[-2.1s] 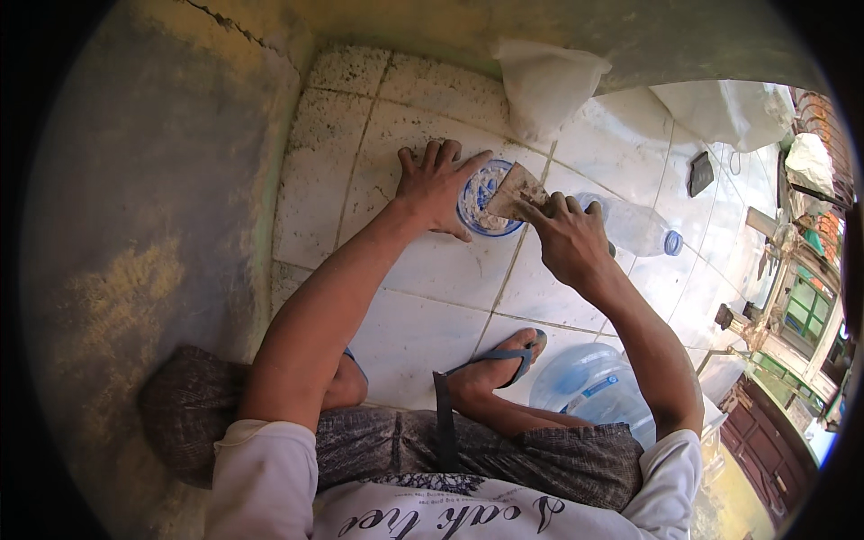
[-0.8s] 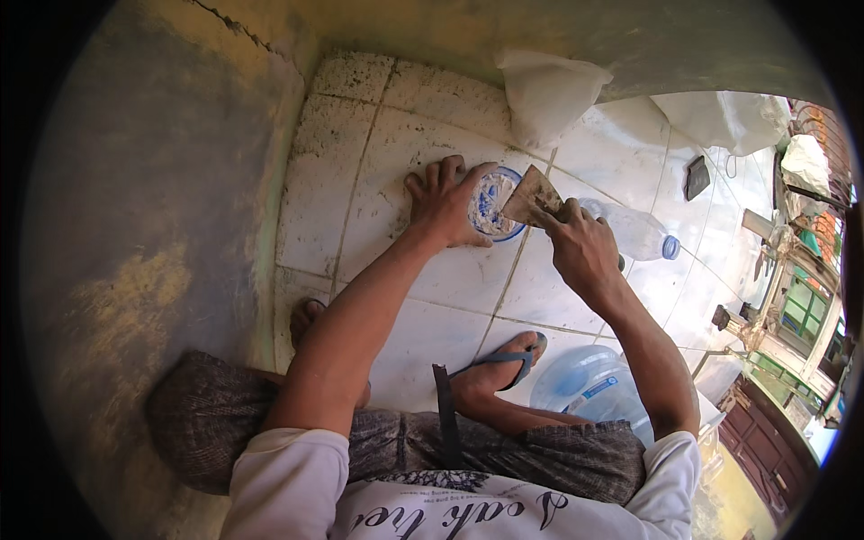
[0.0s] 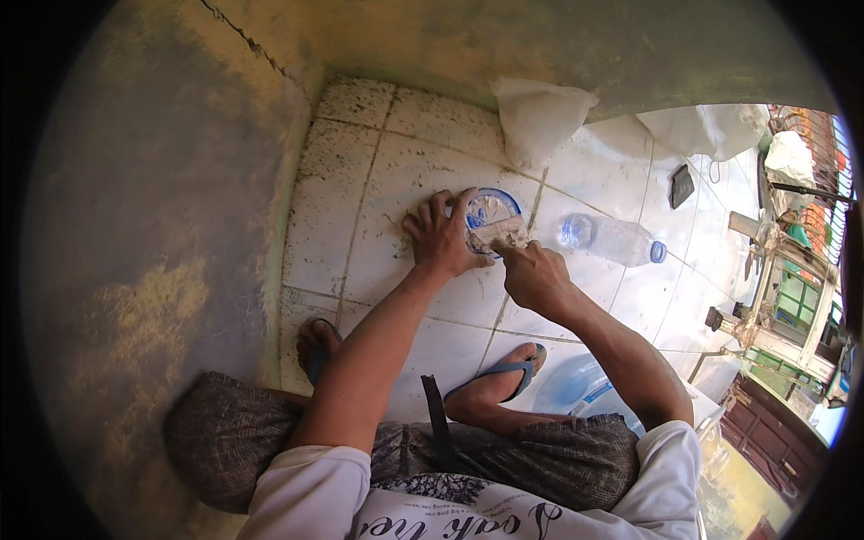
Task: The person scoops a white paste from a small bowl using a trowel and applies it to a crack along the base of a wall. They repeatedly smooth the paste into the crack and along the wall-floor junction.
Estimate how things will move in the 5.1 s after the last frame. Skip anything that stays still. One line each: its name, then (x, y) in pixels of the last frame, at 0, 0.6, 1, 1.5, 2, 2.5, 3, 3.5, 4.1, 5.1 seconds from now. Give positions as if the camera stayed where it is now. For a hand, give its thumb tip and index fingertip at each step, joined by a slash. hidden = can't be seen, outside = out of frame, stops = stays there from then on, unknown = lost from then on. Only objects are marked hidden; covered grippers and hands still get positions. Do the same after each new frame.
putty trowel with dark green handle: (510, 243) (548, 244) (482, 207) (273, 141) (274, 161) (280, 116) (295, 161) (272, 149) (339, 94) (329, 103)
left hand: (486, 264)/(470, 190) (467, 263)/(458, 175) (386, 134)/(379, 76) unknown
right hand: (513, 264)/(497, 243) (549, 248)/(532, 222) (480, 201)/(467, 173) (266, 153)/(282, 123) (269, 173)/(271, 142) (278, 100)/(265, 124) (301, 143)/(304, 127) (278, 132)/(271, 152) (340, 77)/(335, 86) (333, 93)/(328, 98)

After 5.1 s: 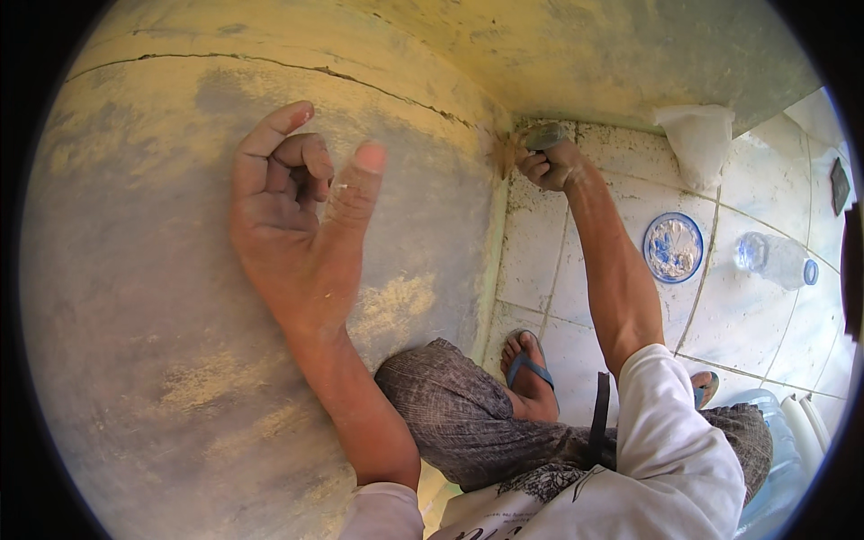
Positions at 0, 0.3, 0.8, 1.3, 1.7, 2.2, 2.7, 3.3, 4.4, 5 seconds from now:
putty trowel with dark green handle: (524, 143) (487, 164) (528, 133) (532, 132) (477, 177) (522, 133) (473, 180) (511, 154) (518, 195) (493, 152)
left hand: (383, 148)/(311, 107) (369, 149)/(300, 111) (348, 147)/(294, 115) (353, 133)/(294, 109) (352, 142)/(293, 115) (367, 152)/(296, 111) (348, 157)/(271, 124) (337, 164)/(263, 131) (385, 168)/(278, 121) (419, 140)/(388, 97)
right hand: (525, 133)/(522, 139) (489, 155)/(487, 171) (525, 122)/(527, 135) (530, 119)/(536, 134) (488, 159)/(490, 180) (521, 124)/(523, 138) (472, 156)/(470, 143) (509, 141)/(503, 159) (508, 172)/(492, 170) (490, 120)/(479, 132)

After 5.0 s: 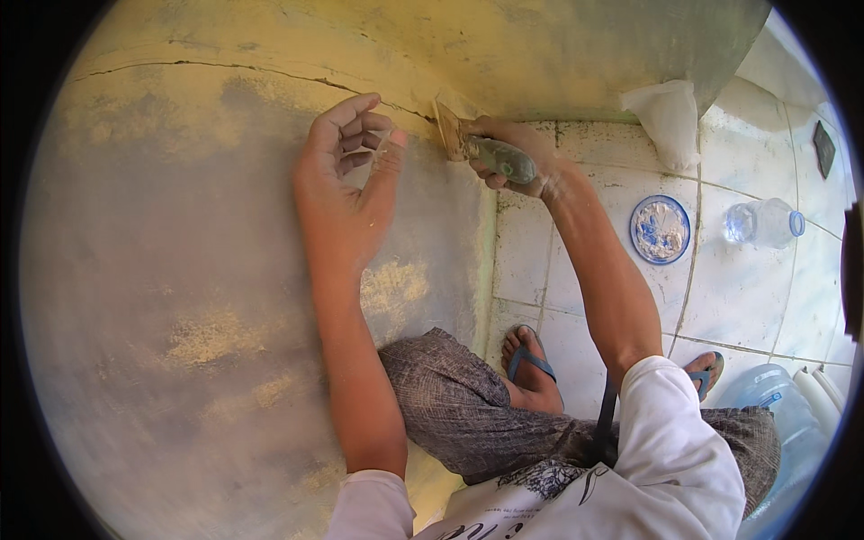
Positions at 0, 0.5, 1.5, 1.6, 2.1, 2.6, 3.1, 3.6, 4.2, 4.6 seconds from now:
putty trowel with dark green handle: (474, 148) (468, 174) (471, 165) (477, 167) (503, 185) (470, 182) (521, 180) (512, 121) (490, 146) (482, 176)
left hand: (399, 131)/(374, 99) (386, 136)/(352, 102) (369, 142)/(321, 105) (374, 142)/(325, 103) (378, 140)/(330, 100) (375, 137)/(318, 95) (351, 141)/(301, 106) (367, 133)/(304, 80) (358, 135)/(301, 91) (362, 145)/(297, 103)
right hand: (469, 120)/(460, 132) (461, 167)/(463, 138) (466, 140)/(458, 155) (471, 142)/(460, 156) (498, 182)/(490, 149) (465, 176)/(465, 156) (513, 157)/(506, 162) (510, 100)/(514, 122) (478, 125)/(460, 136) (475, 176)/(479, 136)

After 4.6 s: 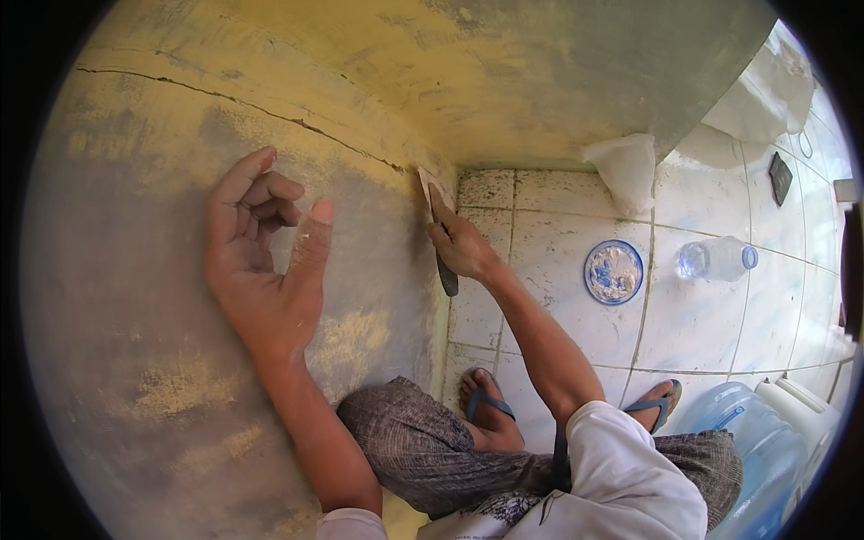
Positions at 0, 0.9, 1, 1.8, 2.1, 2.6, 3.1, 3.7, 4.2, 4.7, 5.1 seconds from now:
putty trowel with dark green handle: (437, 227) (451, 172) (443, 164) (456, 170) (396, 169) (634, 288) (659, 303) (660, 323) (657, 298) (635, 274) (636, 275)
left hand: (334, 204)/(272, 154) (323, 203)/(260, 144) (316, 204)/(262, 136) (316, 206)/(250, 151) (282, 193)/(230, 153) (471, 165)/(449, 129) (601, 314)/(580, 241) (611, 313)/(578, 273) (608, 312)/(580, 257) (618, 309)/(590, 257) (622, 305)/(592, 256)
right hand: (430, 227)/(436, 186) (452, 159)/(457, 170) (440, 146)/(447, 164) (449, 159)/(453, 170) (391, 160)/(399, 183) (633, 295)/(603, 261) (658, 306)/(652, 297) (655, 326)/(651, 303) (650, 283)/(645, 295) (627, 259)/(629, 274) (625, 254)/(628, 273)

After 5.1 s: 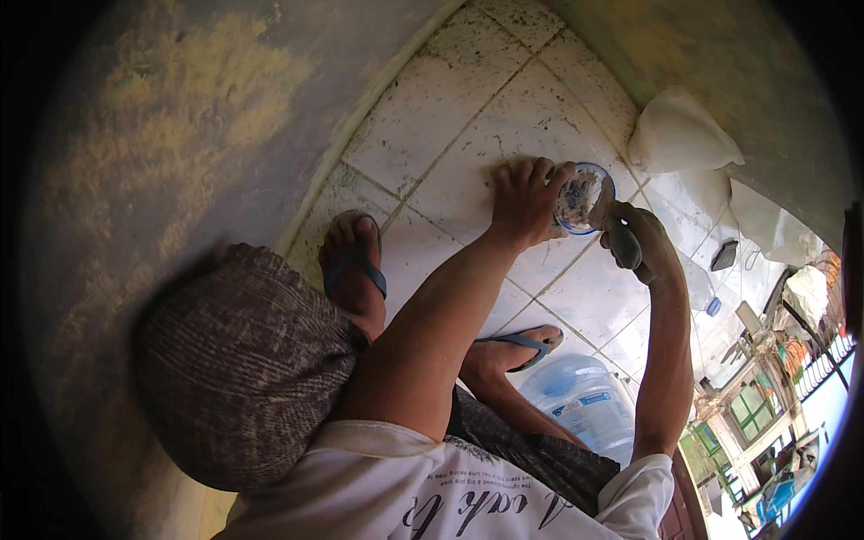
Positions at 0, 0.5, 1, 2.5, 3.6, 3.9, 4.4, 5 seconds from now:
putty trowel with dark green handle: (613, 225) (585, 217) (612, 245) outside outside (465, 40) outside outside
left hand: (559, 230)/(569, 166) (561, 229)/(570, 166) (557, 235)/(565, 164) (641, 340)/(664, 325) (636, 402)/(667, 379) (636, 385)/(675, 368) (631, 399)/(670, 385) (656, 407)/(672, 383)
right hand: (617, 199)/(605, 215) (590, 201)/(582, 220) (618, 228)/(600, 231) outside outside outside outside outside

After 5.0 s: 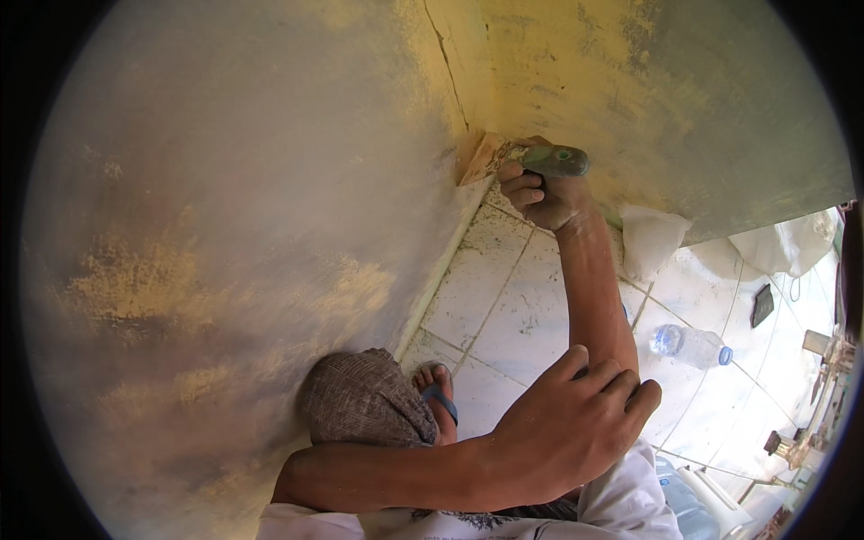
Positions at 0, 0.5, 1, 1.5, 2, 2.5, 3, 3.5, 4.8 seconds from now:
putty trowel with dark green handle: (516, 158) (490, 206) (466, 235) (520, 148) (471, 194) (517, 126) (465, 200) (535, 193) (463, 199)
left hand: (617, 425)/(619, 402) (620, 438)/(637, 421) (611, 447)/(636, 415) (647, 450)/(653, 427) (649, 476)/(660, 447) (652, 484)/(671, 464) (648, 495)/(675, 461) (652, 504)/(677, 475) (614, 497)/(620, 493)
right hand: (527, 133)/(522, 151) (490, 191)/(506, 155) (468, 224)/(465, 204) (533, 126)/(528, 145) (471, 176)/(481, 149) (529, 97)/(520, 117) (462, 180)/(474, 150) (540, 164)/(523, 170) (455, 205)/(477, 164)

